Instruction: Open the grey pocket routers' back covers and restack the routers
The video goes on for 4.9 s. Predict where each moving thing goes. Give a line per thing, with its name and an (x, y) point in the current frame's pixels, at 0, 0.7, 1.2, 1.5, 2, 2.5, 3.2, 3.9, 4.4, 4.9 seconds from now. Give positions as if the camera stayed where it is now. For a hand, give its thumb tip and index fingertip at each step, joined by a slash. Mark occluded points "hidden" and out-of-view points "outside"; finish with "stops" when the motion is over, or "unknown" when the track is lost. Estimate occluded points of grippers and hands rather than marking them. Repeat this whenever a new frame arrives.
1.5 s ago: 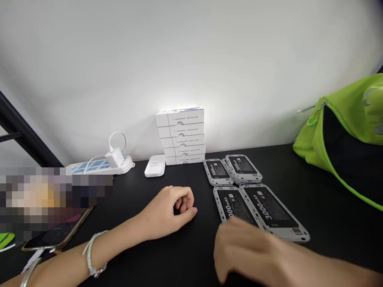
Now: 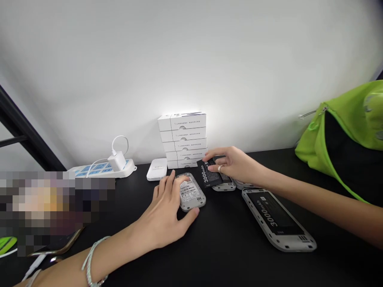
grey pocket router: (245, 171) (245, 171) (245, 171) (245, 171) (245, 171) (245, 171) (240, 170) (219, 226) (185, 183) (181, 174)
grey pocket router: (189, 191) (180, 179) (184, 190) stops
grey pocket router: (223, 181) (219, 176) (214, 220) (204, 209) (185, 181) (180, 177) (180, 176) (182, 187) stops
black 3000mAh battery: (245, 169) (245, 169) (245, 169) (245, 169) (245, 169) (245, 169) (240, 168) (218, 219) (208, 160) (200, 171)
black 3000mAh battery: (210, 172) (198, 175) (198, 175) (198, 175) hidden hidden hidden hidden hidden hidden
black 3000mAh battery: hidden (219, 173) (213, 215) (207, 203) (198, 171) (198, 172) (197, 172) (197, 172) hidden hidden
left hand: (195, 208)/(189, 181) (182, 192)/(183, 173) (231, 274)/(207, 193) (215, 248)/(195, 183) (188, 190)/(183, 169) (182, 186)/(179, 167) (185, 188)/(179, 164) (226, 264)/(202, 185) (195, 198)/(176, 165) (181, 181)/(176, 164)
right hand: (205, 170)/(203, 163) (220, 197)/(208, 165) (220, 250)/(212, 204) (204, 215)/(212, 189) (199, 174)/(198, 168) (197, 184)/(191, 168) (245, 189)/(228, 160) (203, 216)/(215, 202) (205, 162)/(212, 155) (198, 181)/(192, 166)

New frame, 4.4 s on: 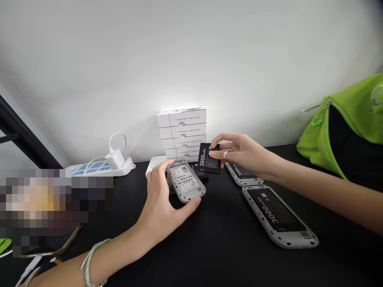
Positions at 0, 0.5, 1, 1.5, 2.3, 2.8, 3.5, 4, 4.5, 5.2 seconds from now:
grey pocket router: (186, 181) (180, 172) (180, 169) (180, 170) (179, 183) stops
grey pocket router: (278, 215) (278, 215) (278, 215) (278, 215) (278, 215) (278, 215) (278, 215) (278, 215) (251, 215) (218, 214)
grey pocket router: (242, 174) (242, 174) (242, 174) (236, 166) (215, 220) (199, 192) (178, 166) (178, 165) (178, 178) (178, 178)
black 3000mAh battery: (209, 158) (200, 168) (198, 167) (198, 167) (198, 167) hidden hidden hidden hidden hidden
black 3000mAh battery: (275, 210) (275, 210) (275, 210) (275, 210) (275, 210) (275, 210) (275, 210) (275, 210) (249, 210) (216, 208)
black 3000mAh battery: (241, 171) (241, 171) (241, 171) (236, 164) (214, 214) (199, 179) (197, 166) stops
left hand: (195, 196)/(176, 163) (182, 179)/(176, 162) (180, 179)/(174, 161) (183, 184)/(178, 160) (223, 260)/(203, 187) (205, 212)/(180, 165) (179, 173)/(174, 159) (179, 173)/(170, 158) (197, 201)/(191, 168) (230, 256)/(198, 176)
right hand: (206, 159)/(213, 152) (198, 179)/(192, 164) (217, 182)/(209, 159) (228, 180)/(224, 156) (196, 213)/(210, 204) (207, 179)/(212, 158) (197, 175)/(195, 163) (225, 198)/(210, 166) unknown

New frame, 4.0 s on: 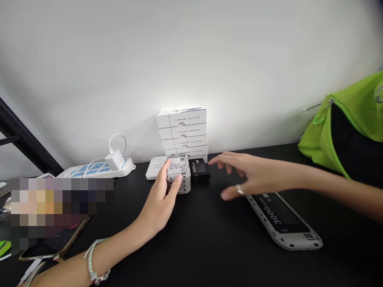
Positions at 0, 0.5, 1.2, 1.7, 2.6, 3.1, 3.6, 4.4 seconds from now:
grey pocket router: (282, 218) (253, 217) (219, 216) (202, 193) (178, 162) stops
grey pocket router: (178, 166) (179, 179) stops
black 3000mAh battery: (279, 214) (251, 212) (217, 210) (215, 193) (199, 164) stops
left hand: (180, 173)/(170, 159) (197, 202)/(191, 169) (232, 259)/(199, 176) (209, 220)/(187, 168) (176, 170)/(173, 158) (212, 236)/(212, 243) (210, 234)/(210, 237) (209, 235)/(208, 236)

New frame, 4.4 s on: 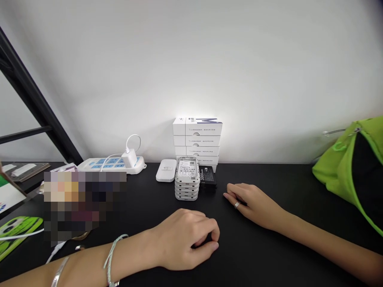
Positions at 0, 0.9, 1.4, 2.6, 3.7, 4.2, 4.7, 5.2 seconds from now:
grey pocket router: (187, 169) (189, 170) (231, 218) (229, 228) (234, 225) (233, 186) (238, 191) (238, 191)
grey pocket router: (187, 185) (187, 185) (187, 185) (187, 185) (187, 185) (187, 185) (187, 185) (219, 199)
black 3000mAh battery: (206, 174) (206, 174) (206, 174) (225, 197) (231, 219) (232, 183) hidden hidden
left hand: (214, 245)/(213, 246) (214, 246)/(214, 245) (230, 271)/(203, 246) (224, 260)/(201, 243) (228, 260)/(202, 246) (225, 253)/(202, 247) (223, 252)/(202, 246) (223, 249)/(190, 247)
right hand: (227, 194)/(241, 202) (199, 169)/(206, 163) (242, 213)/(256, 215) (225, 192)/(223, 180) (243, 259)/(221, 201) (237, 202)/(238, 182) (206, 177)/(217, 174) (231, 200)/(245, 201)

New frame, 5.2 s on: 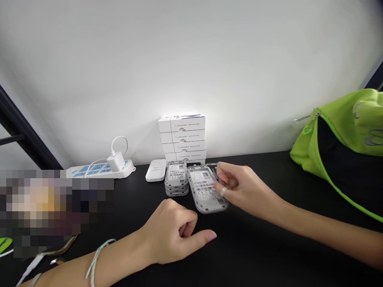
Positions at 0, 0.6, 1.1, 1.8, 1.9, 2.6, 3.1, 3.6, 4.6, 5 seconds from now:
grey pocket router: (177, 173) (177, 173) (177, 173) (177, 173) (177, 173) (177, 173) (177, 173) (177, 173) (216, 214) (215, 215)
grey pocket router: (206, 188) (214, 220) (214, 220) (215, 219) (215, 219) (243, 166) (241, 174) stops
black 3000mAh battery: (195, 170) (195, 170) (197, 172) (214, 213) (214, 215) (242, 164) (241, 172) stops
left hand: (212, 235)/(180, 239) (218, 259)/(184, 240) (219, 261)/(183, 240) (218, 255)/(184, 239) (216, 253)/(184, 238) (223, 253)/(184, 238) (223, 252)/(185, 237) (221, 251)/(185, 238) (219, 256)/(184, 236) (218, 254)/(184, 238)
right hand: (217, 187)/(229, 184) (208, 189)/(216, 180) (195, 185)/(193, 163) (220, 243)/(207, 198) (224, 257)/(205, 200) (246, 181)/(234, 157) (248, 188)/(238, 167) (205, 165)/(213, 163) (226, 214)/(239, 202) (206, 181)/(209, 172)

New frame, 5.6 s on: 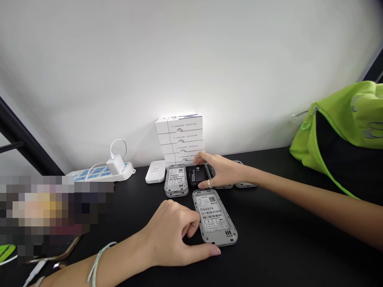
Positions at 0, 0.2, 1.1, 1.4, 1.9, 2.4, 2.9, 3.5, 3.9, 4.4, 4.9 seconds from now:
grey pocket router: (214, 216) (214, 217) (215, 216) (220, 220) (270, 216) (270, 212) (275, 222) stops
grey pocket router: (176, 178) (176, 178) (176, 178) (176, 178) (176, 178) (176, 178) (175, 179) (212, 203) (213, 215) (213, 217) (215, 219)
black 3000mAh battery: hidden (195, 174) (195, 174) (195, 174) (195, 174) (195, 174) (195, 174) (195, 174) (195, 174) (196, 175) (213, 209)
left hand: (218, 253)/(184, 238) (218, 252)/(184, 238) (211, 245)/(185, 238) (213, 241)/(186, 239) (211, 239)/(186, 238) (212, 240)/(187, 239) (211, 236)/(185, 237) (211, 234)/(181, 237) (218, 248)/(183, 237) stops
right hand: (200, 188)/(196, 166) (210, 205)/(203, 174) (221, 256)/(198, 206) (227, 260)/(199, 201) (287, 255)/(249, 211) (288, 248)/(245, 200) (180, 201)/(174, 171) (216, 231)/(204, 181) (205, 194)/(198, 176) (196, 189)/(190, 164) (219, 234)/(209, 188)

